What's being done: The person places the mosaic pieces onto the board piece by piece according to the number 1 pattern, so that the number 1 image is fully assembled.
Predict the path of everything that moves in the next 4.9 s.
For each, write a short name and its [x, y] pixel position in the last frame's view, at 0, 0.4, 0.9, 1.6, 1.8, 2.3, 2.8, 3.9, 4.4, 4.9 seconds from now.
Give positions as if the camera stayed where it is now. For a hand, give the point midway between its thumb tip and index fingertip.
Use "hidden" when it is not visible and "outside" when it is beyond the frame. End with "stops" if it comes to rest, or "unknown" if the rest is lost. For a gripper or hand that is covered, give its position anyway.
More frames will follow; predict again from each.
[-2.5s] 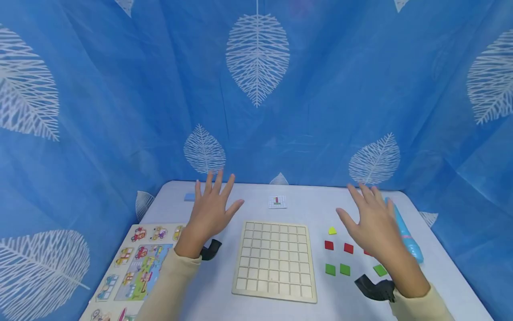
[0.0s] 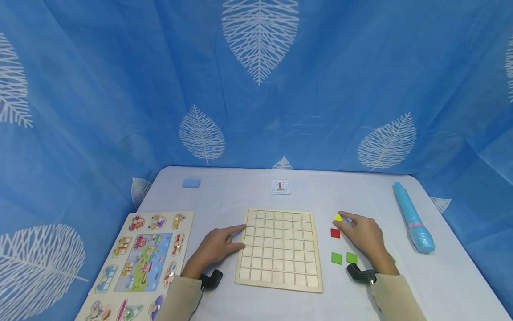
yellow mosaic piece: [338, 217] [339, 216] [327, 214] [302, 207] [292, 209] [275, 217] [270, 222] stops
right hand: [340, 220] [341, 219] [330, 216] [302, 209] [292, 211] [274, 220] [269, 224] stops

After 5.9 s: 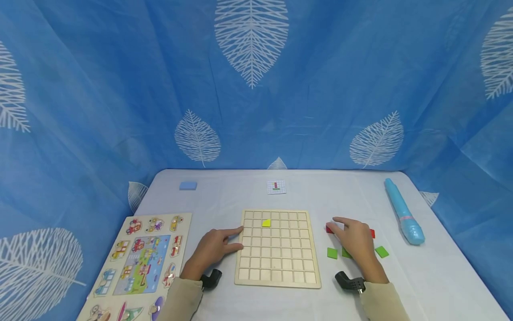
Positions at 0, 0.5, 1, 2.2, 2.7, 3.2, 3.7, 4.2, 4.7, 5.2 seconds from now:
red square mosaic piece: [329, 229] [330, 229] [331, 229] [324, 222] [308, 219] [291, 222] [281, 223] [275, 222] stops
right hand: [333, 223] [334, 231] [334, 231] [327, 225] [310, 220] [293, 225] [282, 224] [276, 225] stops

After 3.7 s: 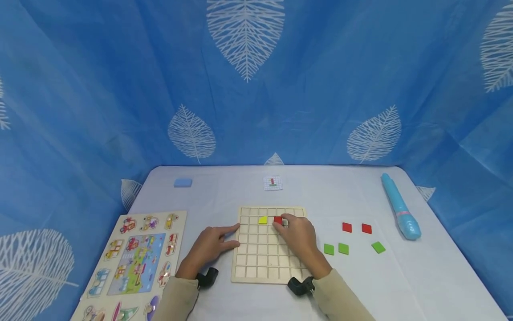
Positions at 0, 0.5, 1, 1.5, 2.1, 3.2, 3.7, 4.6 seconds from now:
right hand: [278, 221] [272, 222] [272, 222] [271, 220] [270, 217] [305, 215] [349, 226] [350, 229]

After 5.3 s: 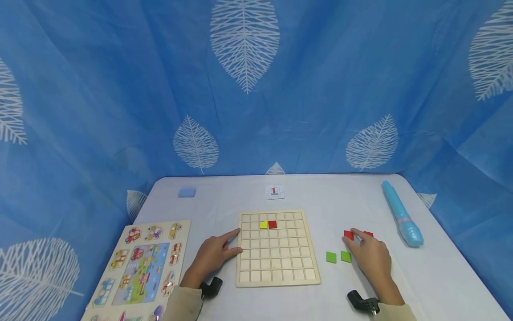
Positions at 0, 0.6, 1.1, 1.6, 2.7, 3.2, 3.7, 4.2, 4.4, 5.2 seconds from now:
red square mosaic piece: [349, 235] [349, 235] [348, 233] [336, 229] [296, 230] [281, 230] [273, 230] stops
right hand: [352, 237] [354, 238] [352, 235] [339, 232] [298, 231] [282, 232] [275, 232] stops

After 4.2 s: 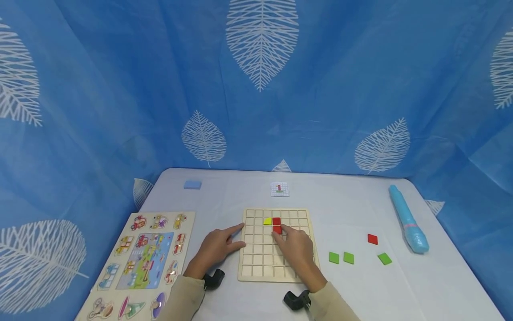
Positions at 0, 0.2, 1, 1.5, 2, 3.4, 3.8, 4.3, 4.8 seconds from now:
right hand: [279, 231] [279, 232] [279, 233] [293, 225] [319, 234] [377, 240] stops

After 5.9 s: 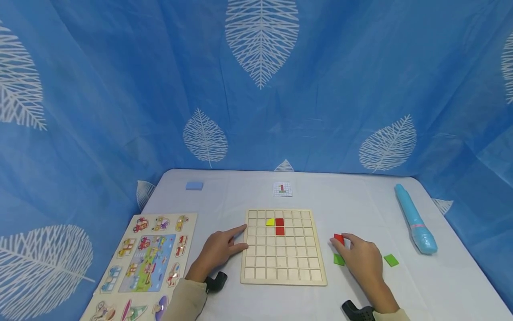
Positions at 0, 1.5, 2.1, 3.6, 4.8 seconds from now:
red square mosaic piece: [339, 238] [340, 246] [340, 247] [303, 236] [281, 240]
right hand: [342, 240] [339, 231] [345, 250] [307, 239] [284, 244]

